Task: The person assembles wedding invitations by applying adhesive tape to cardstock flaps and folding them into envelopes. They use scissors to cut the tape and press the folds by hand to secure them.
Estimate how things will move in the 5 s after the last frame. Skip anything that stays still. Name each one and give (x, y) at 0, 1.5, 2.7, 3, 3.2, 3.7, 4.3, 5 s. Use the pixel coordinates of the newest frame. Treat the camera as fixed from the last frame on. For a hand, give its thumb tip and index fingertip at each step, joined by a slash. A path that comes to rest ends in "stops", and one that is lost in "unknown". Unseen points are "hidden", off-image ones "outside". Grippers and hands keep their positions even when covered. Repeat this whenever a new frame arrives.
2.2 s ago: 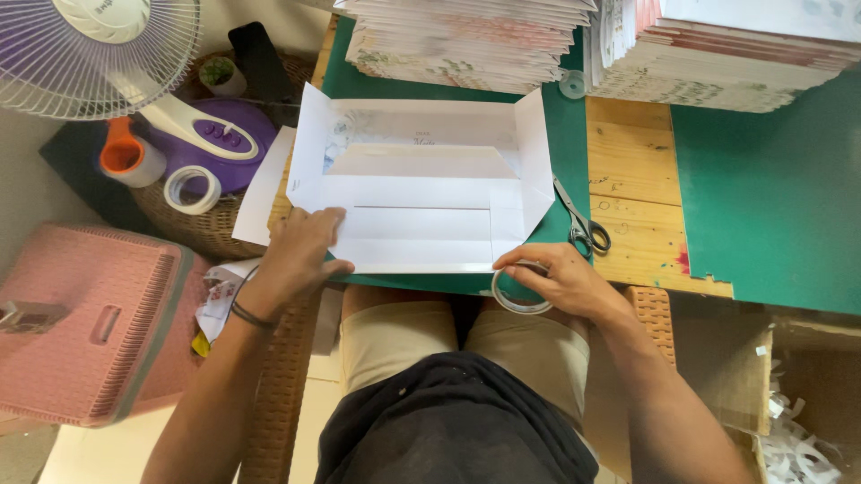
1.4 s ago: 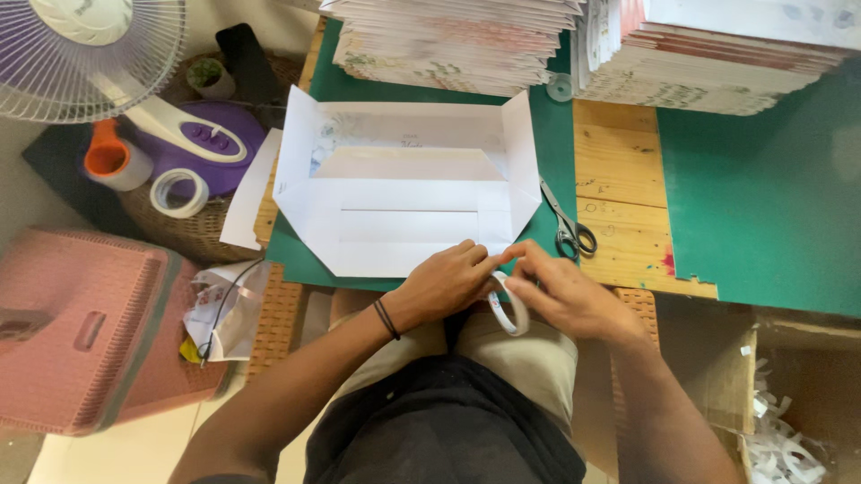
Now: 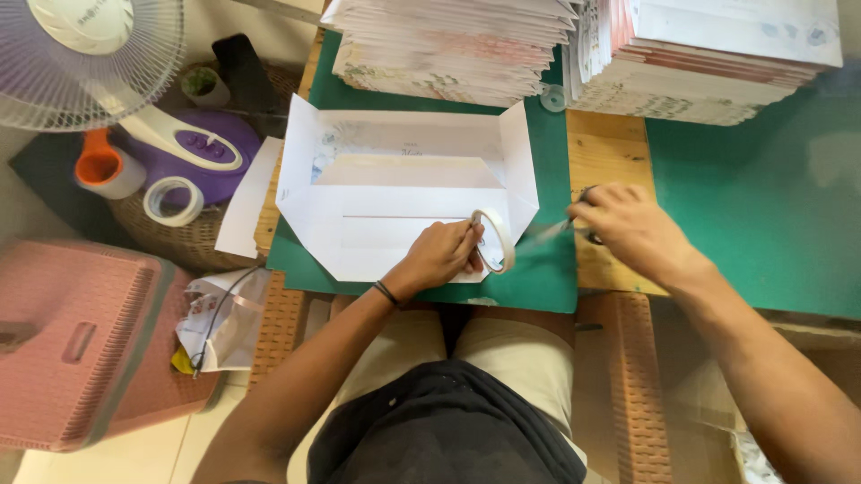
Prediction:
white floral paper bag printed Meda: (406, 192) (415, 209) (417, 206) (414, 206) (410, 193) (416, 184) stops
thin roll of white double-sided tape: (492, 241) (583, 190) stops
white tape backing strip: hidden (350, 184) (349, 182) (394, 171) (570, 170) hidden hidden hidden
left hand: (481, 226)/(475, 256) (369, 242)/(343, 202) (371, 240)/(344, 200) (370, 243)/(346, 204) (361, 229)/(339, 191) (362, 211)/(345, 173) stops
right hand: (593, 234)/(573, 208) (353, 182)/(354, 178) (353, 178)/(353, 175) (401, 154)/(397, 160) (615, 112)/(612, 119) (360, 275)/(361, 267) (336, 276)/(337, 265) (344, 271)/(347, 268)

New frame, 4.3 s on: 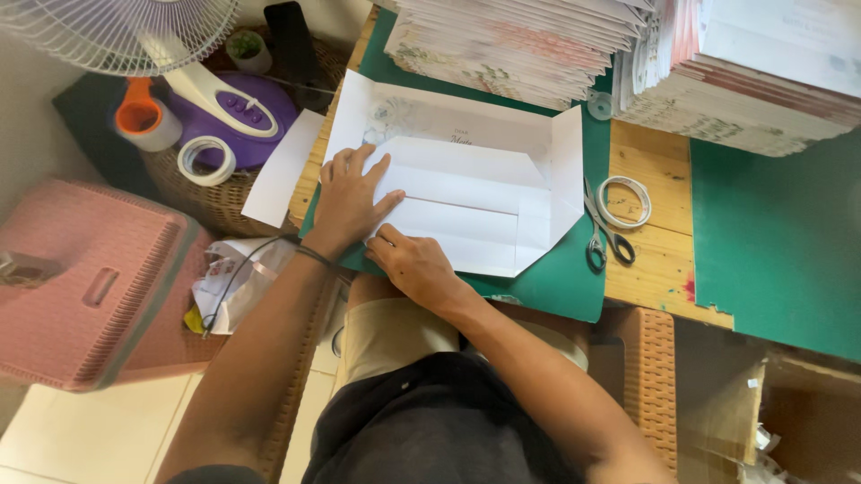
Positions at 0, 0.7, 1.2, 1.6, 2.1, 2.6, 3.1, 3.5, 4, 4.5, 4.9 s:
white rectangular cardstock strip: (282, 169) (282, 169) (282, 169) (282, 169) (282, 169) (283, 177) (278, 171) (321, 115) (459, 210) (455, 206) (453, 205)
white tape backing strip: (444, 265) (444, 266) (728, 287) hidden hidden hidden hidden hidden hidden hidden hidden
left hand: (401, 198)/(386, 158) (400, 198)/(385, 159) (396, 202)/(383, 162) (395, 199)/(382, 160) (358, 166)/(340, 137) (279, 235)/(242, 213) (263, 203)/(245, 188) (270, 150)/(230, 127) (363, 204)/(370, 183) (366, 215)/(376, 188) (366, 215)/(375, 186)
right hand: (369, 256)/(372, 245) (379, 252)/(382, 249) (708, 281)/(697, 272) unknown

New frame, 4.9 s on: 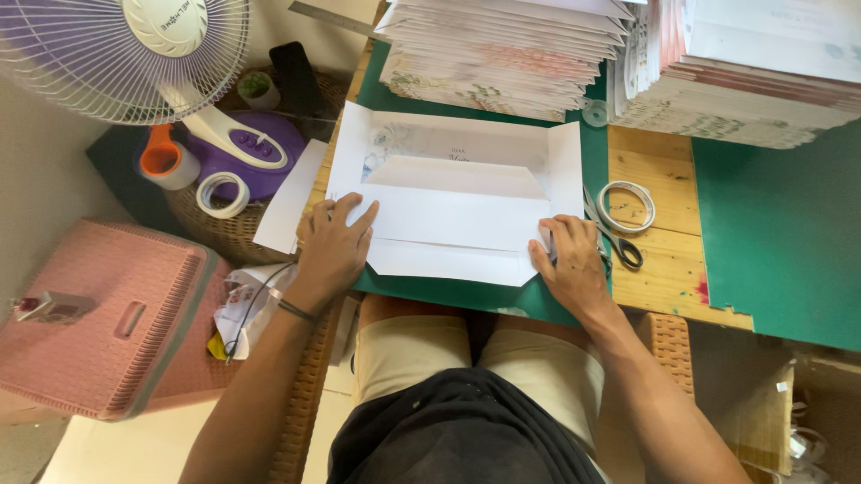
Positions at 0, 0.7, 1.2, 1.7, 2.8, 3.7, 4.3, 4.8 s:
left hand: (370, 235)/(377, 206) (368, 235)/(377, 206) (368, 235)/(377, 207) (369, 234)/(377, 207) (368, 235)/(378, 208) (368, 234)/(377, 207) (469, 263)/(456, 220) (472, 265)/(457, 218)

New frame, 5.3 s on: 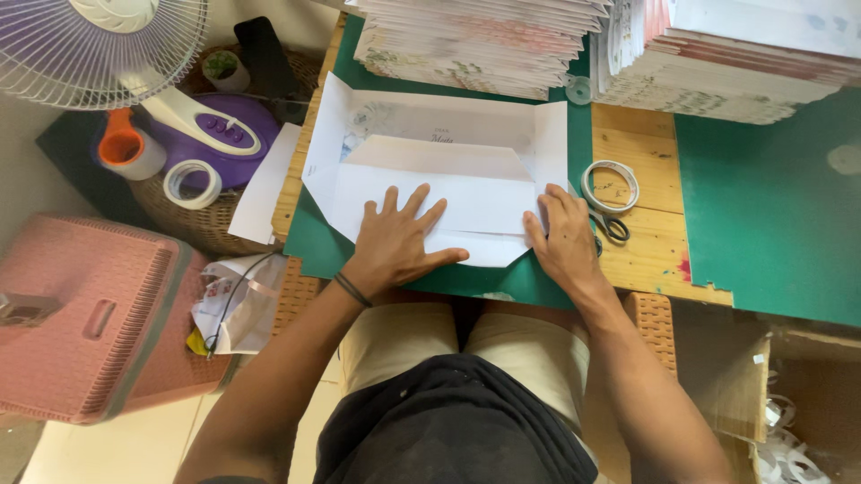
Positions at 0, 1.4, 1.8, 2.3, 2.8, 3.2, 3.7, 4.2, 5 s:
white floral paper bag printed Meda: (436, 175) (430, 172) (435, 165) (439, 158) (444, 159) (449, 174) (441, 180) stops
left hand: (465, 258)/(439, 203) (360, 175)/(349, 144) (332, 183)/(359, 148) (335, 175)/(373, 143) (346, 183)/(345, 181) (370, 210)/(364, 184) (386, 238)/(384, 184) (387, 245)/(380, 200) (427, 217)/(393, 153)
right hand: (530, 216)/(544, 195) (381, 215)/(404, 222) (378, 214)/(408, 220) (380, 217)/(409, 221) (382, 215)/(407, 218) (486, 199)/(484, 180) (490, 241)/(493, 199) (489, 242)/(491, 203) (486, 171)/(492, 166)

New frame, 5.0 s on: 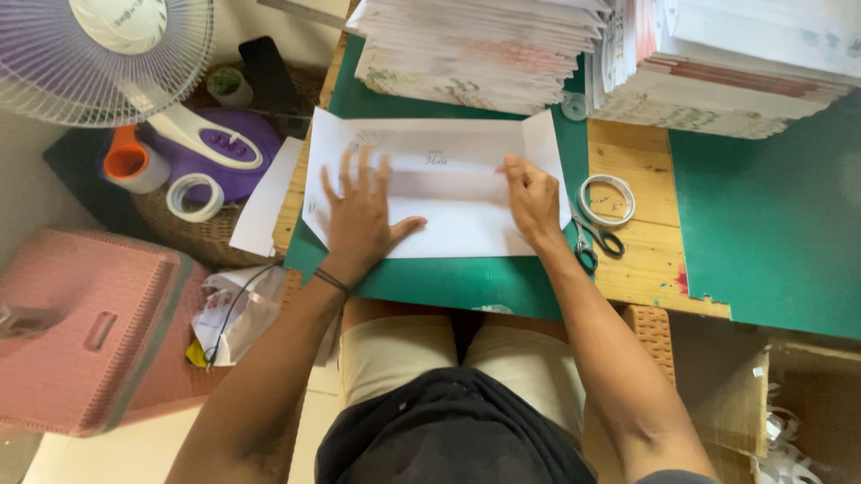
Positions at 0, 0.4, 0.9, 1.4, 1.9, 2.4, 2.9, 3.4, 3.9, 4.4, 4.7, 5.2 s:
white floral paper bag printed Meda: (435, 187) (440, 175) (451, 198) (730, 254) outside outside outside hidden hidden hidden hidden hidden
white floral paper bag printed Juli: outside outside outside outside outside (416, 182) (432, 211) (423, 213) (433, 255) stops
thin roll of white double-sided tape: (607, 200) (607, 200) (607, 200) (607, 200) (607, 200) (607, 200) (607, 200) (618, 165) (520, 265) (542, 267) (545, 257) (549, 255)
left hand: (427, 223)/(393, 160) (400, 226)/(369, 175) (410, 248)/(387, 201) (400, 231)/(386, 183) (405, 243)/(400, 202) (417, 244)/(407, 196) (367, 275)/(343, 207) (353, 239)/(360, 195) (438, 270)/(449, 253) (353, 231)/(353, 210) (356, 227)/(355, 207) (372, 216)/(375, 201)
right hand: (485, 178)/(491, 172) (484, 225)/(504, 171) (459, 267)/(476, 247) (691, 239)/(720, 219) (480, 38)/outside (431, 298)/(419, 259) (499, 278)/(517, 221) (604, 189)/(606, 186) (548, 285)/(530, 283) (521, 249)/(517, 245) (526, 234)/(522, 233) (531, 231)/(524, 232)

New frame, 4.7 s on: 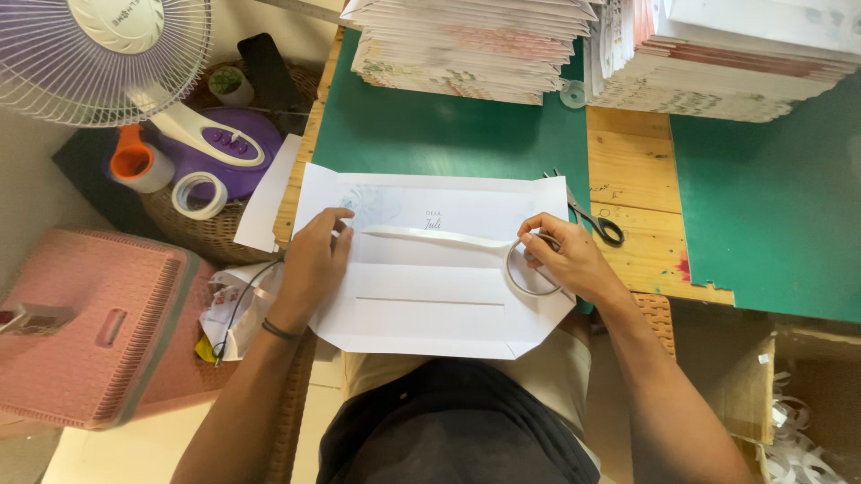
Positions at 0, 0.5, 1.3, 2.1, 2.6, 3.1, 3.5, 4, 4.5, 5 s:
white floral paper bag printed Juli: (433, 262) (433, 262) (433, 262) (433, 263) (437, 264) (426, 266) (412, 256) stops
thin roll of white double-sided tape: (535, 266) (540, 263) (539, 273) (543, 266) (570, 272) (526, 243) (480, 212) (498, 223) (489, 261) (499, 257)
black-handled scissors: (585, 218) (585, 218) (585, 218) (585, 218) (585, 218) (592, 216) (597, 221) (521, 287) (524, 262) (583, 222)
left hand: (355, 235)/(354, 216) (370, 225)/(373, 210) (359, 244)/(348, 207) (367, 238)/(351, 193) (382, 221)/(380, 185) (501, 233)/(504, 223) (459, 200)/(470, 217) (479, 209)/(484, 216) (485, 239)/(491, 226) (485, 234)/(497, 239)
right hand: (524, 238)/(521, 237) (530, 234)/(523, 236) (524, 247)/(521, 248) (528, 242)/(521, 241) (543, 249)/(531, 233) (585, 228)/(595, 216) (606, 248)/(597, 217) (526, 326)/(543, 287) (539, 284)/(547, 260) (541, 271)/(545, 251)

